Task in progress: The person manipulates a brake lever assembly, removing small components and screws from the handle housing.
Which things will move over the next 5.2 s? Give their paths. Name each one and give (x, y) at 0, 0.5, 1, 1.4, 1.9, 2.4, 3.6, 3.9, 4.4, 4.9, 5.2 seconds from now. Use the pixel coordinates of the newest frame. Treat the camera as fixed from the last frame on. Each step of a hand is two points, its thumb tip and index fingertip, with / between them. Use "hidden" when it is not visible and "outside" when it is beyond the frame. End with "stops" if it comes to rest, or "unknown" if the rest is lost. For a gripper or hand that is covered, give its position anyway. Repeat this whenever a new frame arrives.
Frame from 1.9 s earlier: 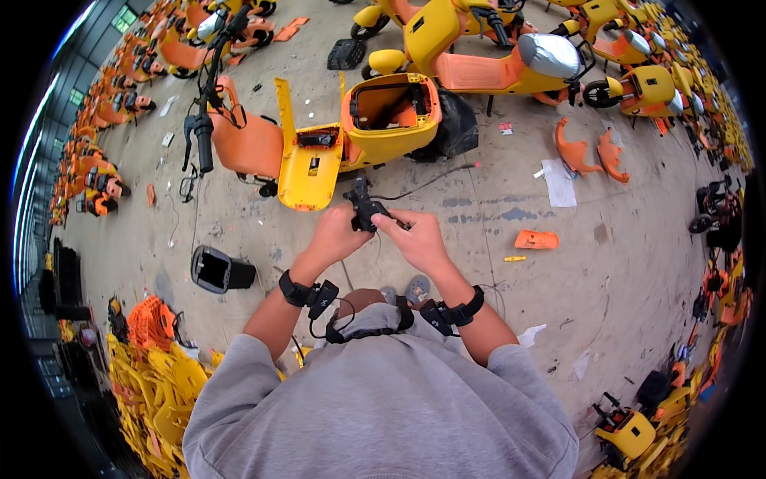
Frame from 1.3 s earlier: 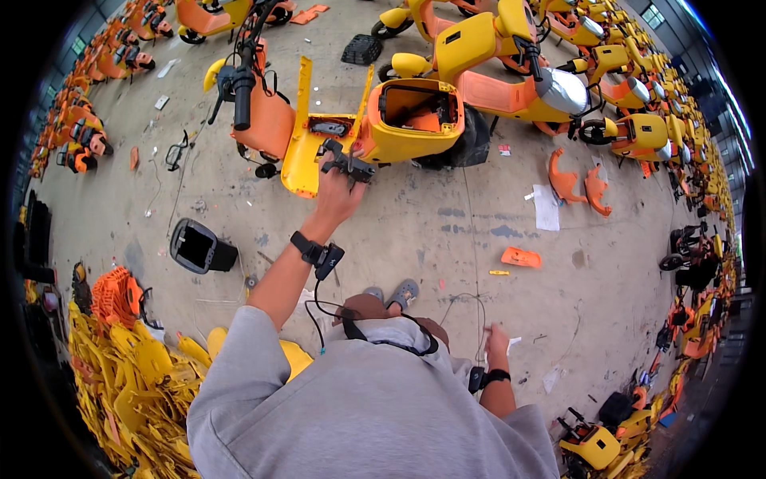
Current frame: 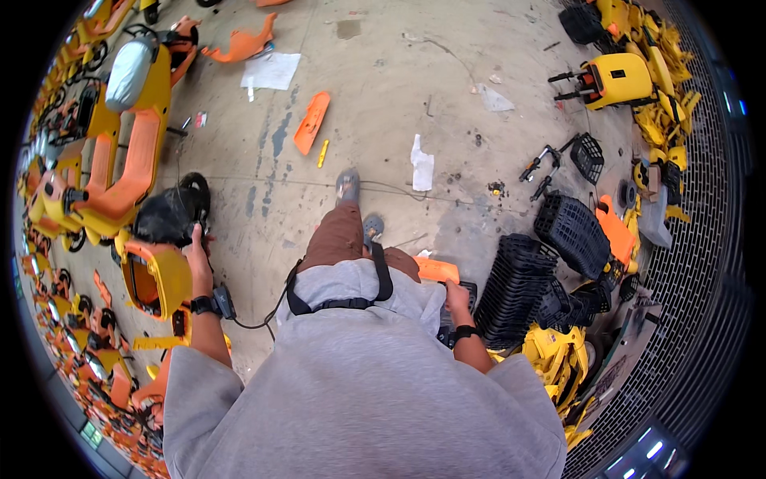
black brake lever assembly with cable: (197, 228) (232, 144) (236, 55) (297, 1) outside outside outside outside hidden hidden hidden
left hand: (196, 225)/(211, 245) (228, 133)/(238, 152) (231, 51)/(238, 65) outside/(304, 3) outside outside outside outside unknown
right hand: (448, 278)/(445, 291) (471, 203)/(471, 215) (467, 69)/(473, 87) outside outside outside unknown

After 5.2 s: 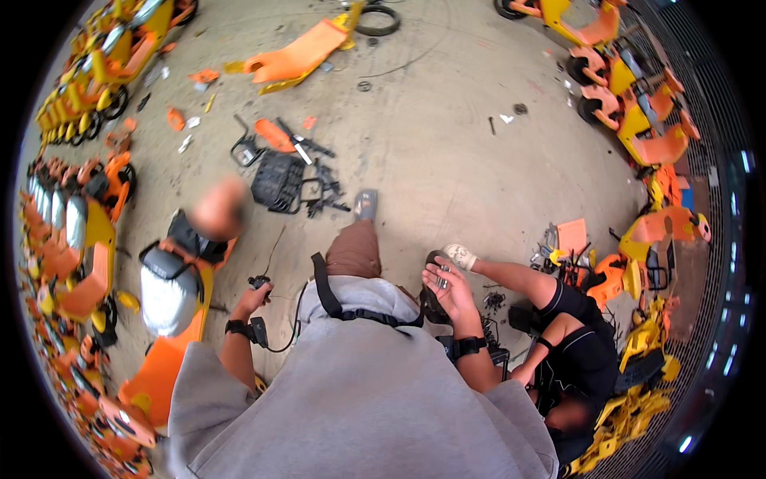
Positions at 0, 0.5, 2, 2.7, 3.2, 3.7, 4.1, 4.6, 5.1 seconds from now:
black brake lever assembly with cable: (260, 284) (299, 178) (387, 7) outside outside outside outside outside outside
small bunch of silver bolts: (442, 279) (487, 194) hidden hidden hidden hidden hidden hidden hidden
left hand: (271, 285)/(269, 300) (307, 174)/(306, 191) (395, 4)/(398, 14) outside outside outside outside outside outside
right hand: (441, 272)/(437, 260) (493, 181)/(488, 184) outside outside outside outside outside outside outside

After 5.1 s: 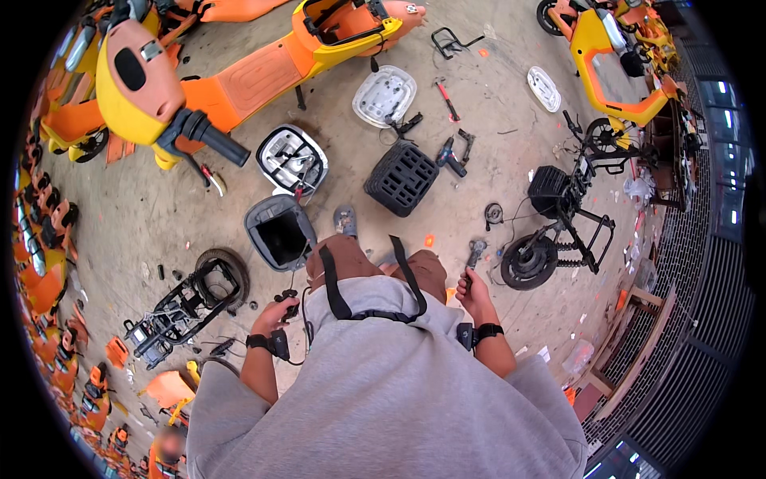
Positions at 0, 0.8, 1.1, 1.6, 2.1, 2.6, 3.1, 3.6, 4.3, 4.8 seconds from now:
black brake lever assembly with cable: (287, 299) (327, 272) (319, 222) (312, 154) (299, 130) (323, 115) (367, 130) (371, 139) (376, 125) (378, 124)
small bunch of silver bolts: hidden (440, 121) (435, 108) (426, 89) (419, 74) hidden hidden hidden hidden hidden
left hand: (295, 299)/(293, 303) (337, 270)/(339, 273) (332, 217)/(331, 225) (330, 153)/(318, 162) (312, 130)/(290, 126) (336, 114)/(315, 111) (382, 136)/(359, 128) (381, 145)/(348, 128) (383, 137)/(377, 133) (385, 130)/(373, 121)
right hand: (468, 267)/(463, 275) (444, 110)/(437, 114) (424, 113)/(422, 123) (416, 103)/(410, 110) (422, 67)/(417, 68) (400, 72)/(393, 72) (376, 129)/(367, 125) (380, 139)/(371, 134) (383, 129)/(377, 120) (387, 127)/(379, 118)

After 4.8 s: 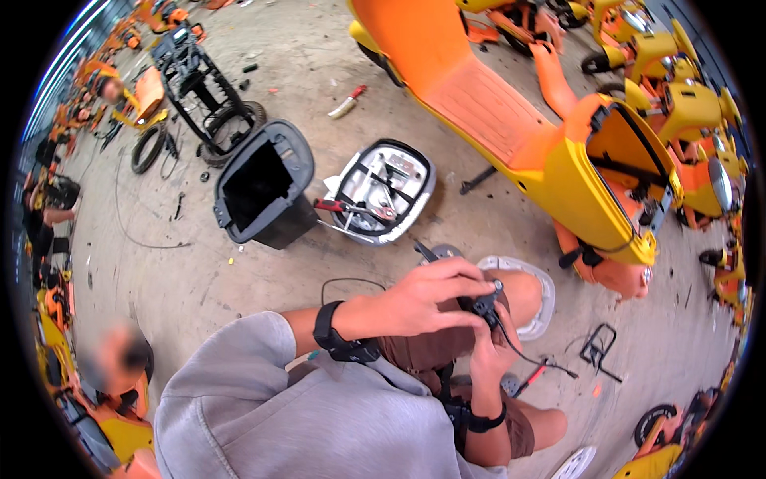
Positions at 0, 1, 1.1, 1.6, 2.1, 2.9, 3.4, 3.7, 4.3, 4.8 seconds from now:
black brake lever assembly with cable: (482, 302) (468, 288) (470, 289) (466, 290) (445, 285) (456, 276) (390, 198) (396, 185) (409, 180) (485, 164)
left hand: (476, 320)/(491, 288) (453, 301)/(485, 257) (449, 298)/(481, 252) (433, 303)/(474, 253) (409, 295)/(446, 239) (444, 301)/(461, 231) (391, 230)/(387, 165) (391, 213)/(394, 150) (406, 208)/(409, 146) (468, 192)/(475, 118)
right hand: (476, 320)/(489, 301) (482, 297)/(481, 284) (486, 295)/(481, 284) (487, 291)/(476, 285) (462, 288)/(461, 271) (477, 282)/(472, 266) (605, 320)/(604, 311) (490, 352)/(486, 351) (461, 348)/(460, 346) (505, 328)/(504, 322)

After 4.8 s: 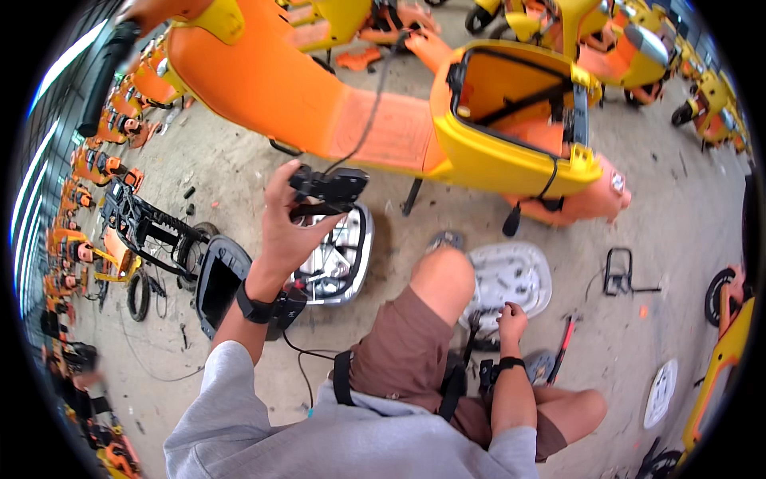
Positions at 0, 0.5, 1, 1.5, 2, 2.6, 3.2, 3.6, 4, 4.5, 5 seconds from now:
black brake lever assembly with cable: (333, 188) (550, 117) (600, 227) (593, 234) (593, 241) (591, 239) (587, 238) (587, 237) (587, 241) (592, 220) (587, 219)
left hand: (341, 217)/(294, 163) (525, 146)/(533, 87) (589, 249)/(610, 196) (588, 254)/(595, 218) (592, 255)/(595, 223) (587, 246)/(588, 225) (590, 234)/(589, 223) (587, 236)/(592, 222) (585, 255)/(591, 234) (584, 219)/(579, 214) (579, 229)/(580, 215)
right hand: (508, 307)/(505, 303) (587, 200)/(594, 173) (614, 228)/(609, 223) (611, 230)/(599, 236) (618, 230)/(599, 240) (610, 232)/(596, 243) (609, 228)/(592, 237) (606, 229)/(593, 234) (610, 229)/(598, 238) (591, 237)/(589, 233) (582, 240)/(582, 236)

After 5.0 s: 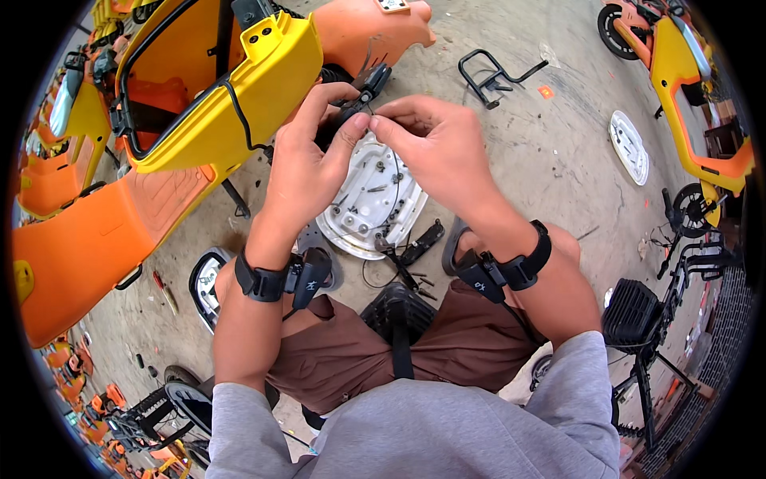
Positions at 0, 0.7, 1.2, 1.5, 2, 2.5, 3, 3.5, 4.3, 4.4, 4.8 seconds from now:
black brake lever assembly with cable: (366, 93) outside hidden hidden (285, 70) (329, 109) (334, 113) (340, 121) (342, 127) stops
left hand: (363, 117)/(354, 96) (312, 13)/outside unknown
right hand: (381, 125)/(381, 117) (308, 170)/(313, 174) (402, 39)/(398, 46) (545, 24)/(555, 13) (522, 83)/(530, 63) (404, 121)/(403, 84) (409, 113)/(411, 96) (381, 135)/(387, 119) (375, 146)/(380, 149) (375, 145)/(377, 144) (372, 141)/(377, 133)

